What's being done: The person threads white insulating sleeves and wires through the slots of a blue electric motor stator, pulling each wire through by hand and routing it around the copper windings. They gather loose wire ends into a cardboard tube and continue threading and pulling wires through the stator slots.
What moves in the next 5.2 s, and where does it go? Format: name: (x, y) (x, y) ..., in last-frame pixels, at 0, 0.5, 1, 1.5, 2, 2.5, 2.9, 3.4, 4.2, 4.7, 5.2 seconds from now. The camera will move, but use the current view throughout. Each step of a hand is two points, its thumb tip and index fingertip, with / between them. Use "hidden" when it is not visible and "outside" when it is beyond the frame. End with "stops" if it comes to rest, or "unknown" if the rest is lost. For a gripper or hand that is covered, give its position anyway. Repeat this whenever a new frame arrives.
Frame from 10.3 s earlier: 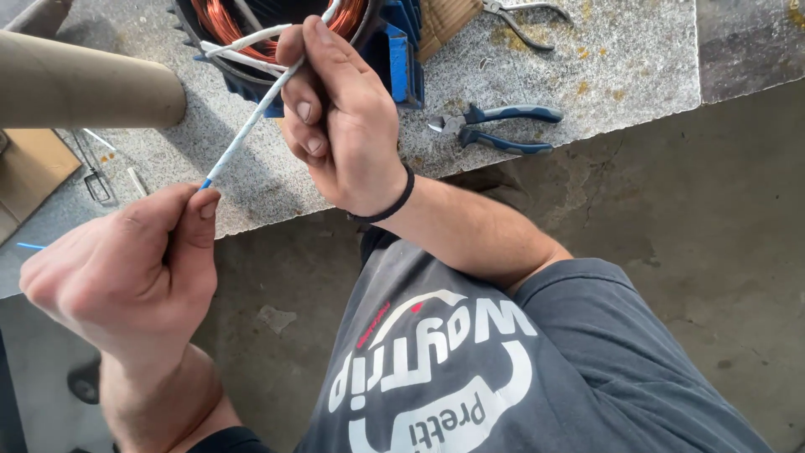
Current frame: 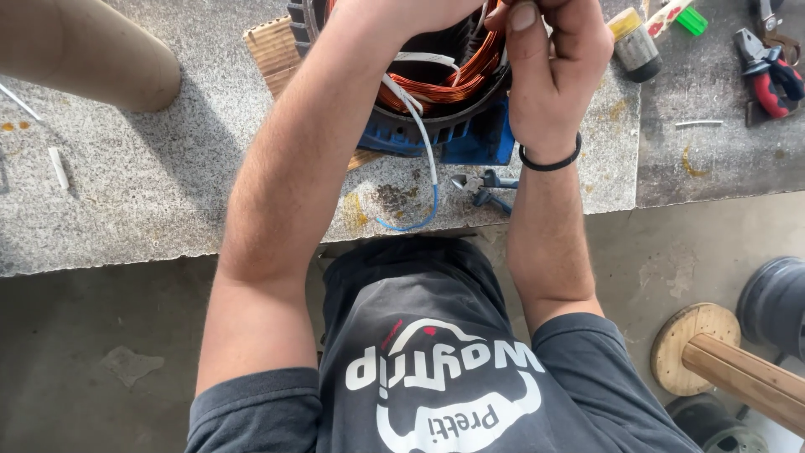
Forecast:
blue lead wire with white sleeve: hidden hidden (530, 12) outside (347, 139) (394, 199) (425, 234) (455, 242) (442, 238) (445, 228) (446, 225)
right hand: (525, 10)/(518, 4) outside (557, 13)/outside (560, 13)/(534, 1) (505, 61)/(521, 50) (526, 147)/(536, 130) (561, 168)/(557, 165) (567, 159)/(558, 154) (535, 138)/(532, 130) (544, 136)/(539, 131) (553, 140)/(550, 138)

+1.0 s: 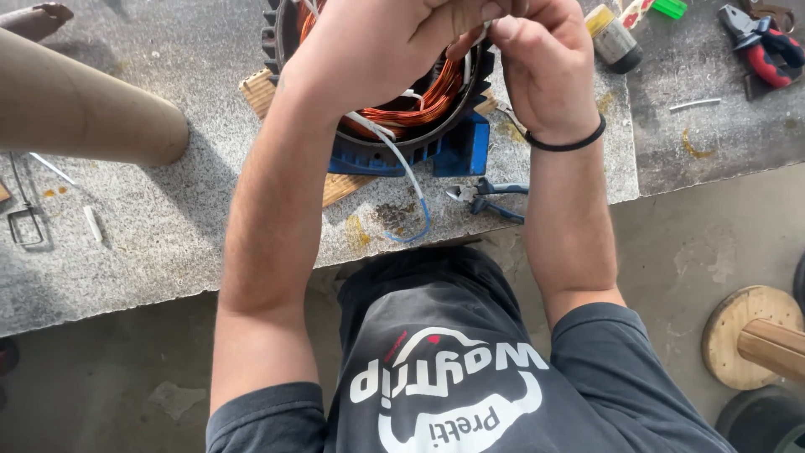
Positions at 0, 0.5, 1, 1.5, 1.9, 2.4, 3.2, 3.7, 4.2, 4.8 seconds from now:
blue lead wire with white sleeve: (484, 28) (492, 15) (320, 163) (376, 212) (412, 242) (442, 248) (427, 245) (428, 235) (432, 232) (438, 229)
left hand: (466, 6)/(466, 19) (484, 3)/outside (507, 154)/(494, 138) (483, 162)/(489, 137) (493, 175)/(503, 160) (528, 170)/(517, 169) (512, 161)/(506, 156) (515, 151)/(507, 142) (525, 159)/(522, 147) (531, 153)/(525, 151)
right hand: (509, 26)/(492, 10) (508, 27)/(487, 18) (469, 74)/(482, 62) (502, 150)/(509, 134) (540, 167)/(535, 165) (544, 158)/(536, 154) (511, 141)/(507, 134) (519, 138)/(514, 134) (529, 141)/(526, 140) (538, 140)/(547, 154)

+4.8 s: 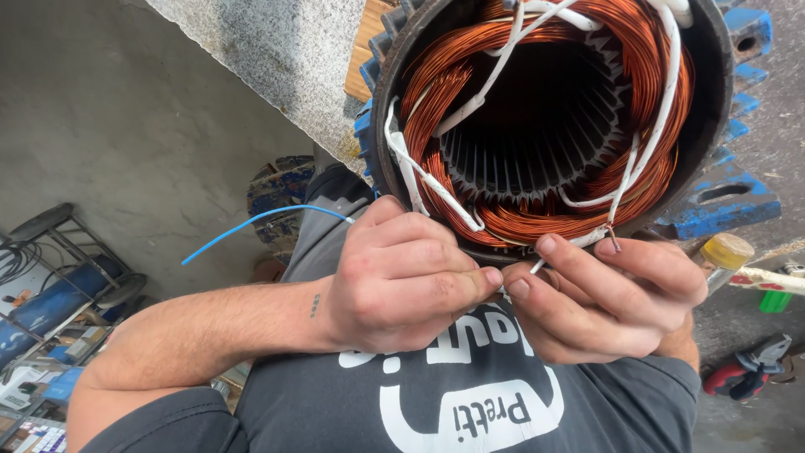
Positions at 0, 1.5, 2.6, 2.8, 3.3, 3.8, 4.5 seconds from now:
blue lead wire with white sleeve: (350, 220) (301, 246) (342, 288) (303, 274) (267, 248) (169, 270) (232, 184)
left hand: (494, 287)/(485, 289) (478, 290)/(479, 285) (257, 280)/(285, 295) (214, 267)/(236, 302) (196, 236)/(234, 227) (90, 265)/(109, 319) (156, 108)/(169, 107)
right hand: (532, 267)/(513, 288) (517, 279)/(532, 260) (402, 293)/(360, 276) (398, 273)/(355, 261) (429, 289)/(388, 260) (451, 317)/(410, 289) (487, 310)/(490, 307)

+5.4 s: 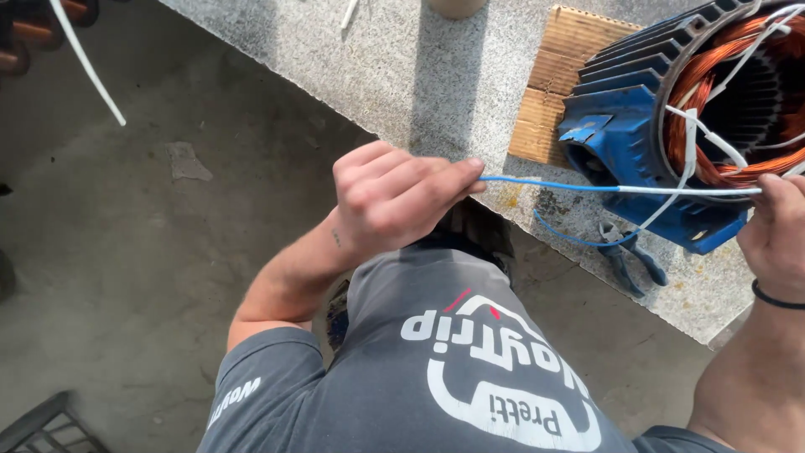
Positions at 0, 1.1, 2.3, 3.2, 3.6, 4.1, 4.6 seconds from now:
blue lead wire with white sleeve: (626, 189) (643, 154) (575, 218) (603, 193) (600, 195) (602, 192) (614, 204)
short white insulating sleeve: (350, 13) (350, 13) (417, 113) (433, 114) (435, 110) (490, 147) (553, 189)
left hand: (480, 175)/(477, 159) (453, 107)/(447, 97) (406, 112)/(420, 94) (413, 120)/(434, 109) (412, 117)/(432, 108) (452, 146)/(481, 132) (435, 154)/(425, 133)
right hand: (774, 186)/(774, 175) (802, 194)/(802, 189) (539, 249)/(547, 235) (483, 154)/(485, 142) (479, 156)/(483, 145) (480, 165)/(489, 136) (553, 202)/(558, 187)

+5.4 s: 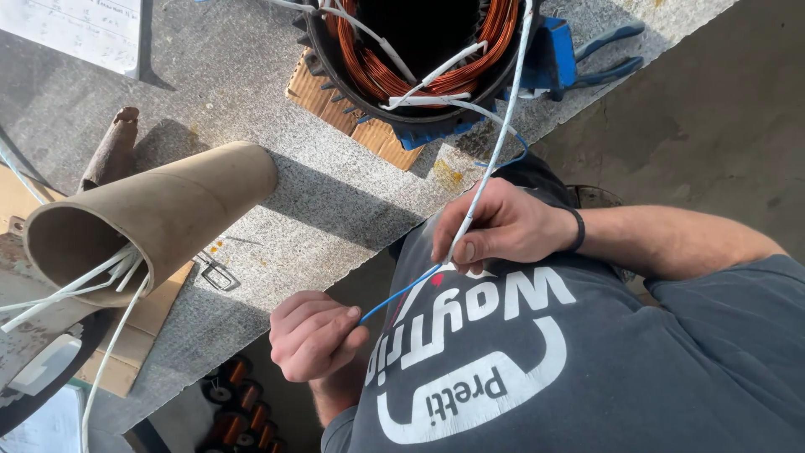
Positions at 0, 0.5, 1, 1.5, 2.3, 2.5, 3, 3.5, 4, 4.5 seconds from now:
blue lead wire with white sleeve: (463, 229) (455, 227) (438, 217) (449, 186) (441, 171) (416, 203) stops
short white insulating sleeve: (448, 255) (439, 252) (430, 235) (441, 208) (445, 190) (407, 233) (342, 248) hidden hidden hidden
bunch of long white sleeves: (116, 271) (116, 271) (116, 271) (116, 271) (116, 271) (116, 271) (116, 271) (116, 271) (116, 271) (224, 312)
left hand: (374, 329)/(350, 312) (369, 314)/(348, 308) (407, 263)/(405, 238) (398, 255)/(405, 229) (398, 259)/(397, 235) (375, 254)/(359, 229) (341, 260)/(333, 244) (305, 236)/(297, 227) (153, 344)/(71, 315) (221, 309)/(198, 306)
right hand: (461, 256)/(440, 254) (466, 240)/(437, 246) (446, 224)/(424, 236) (461, 198)/(436, 203) (471, 164)/(447, 166) (413, 235)/(399, 228) (359, 255)/(362, 240) (418, 233)/(403, 228) (592, 217)/(538, 207) (343, 234)/(293, 221)

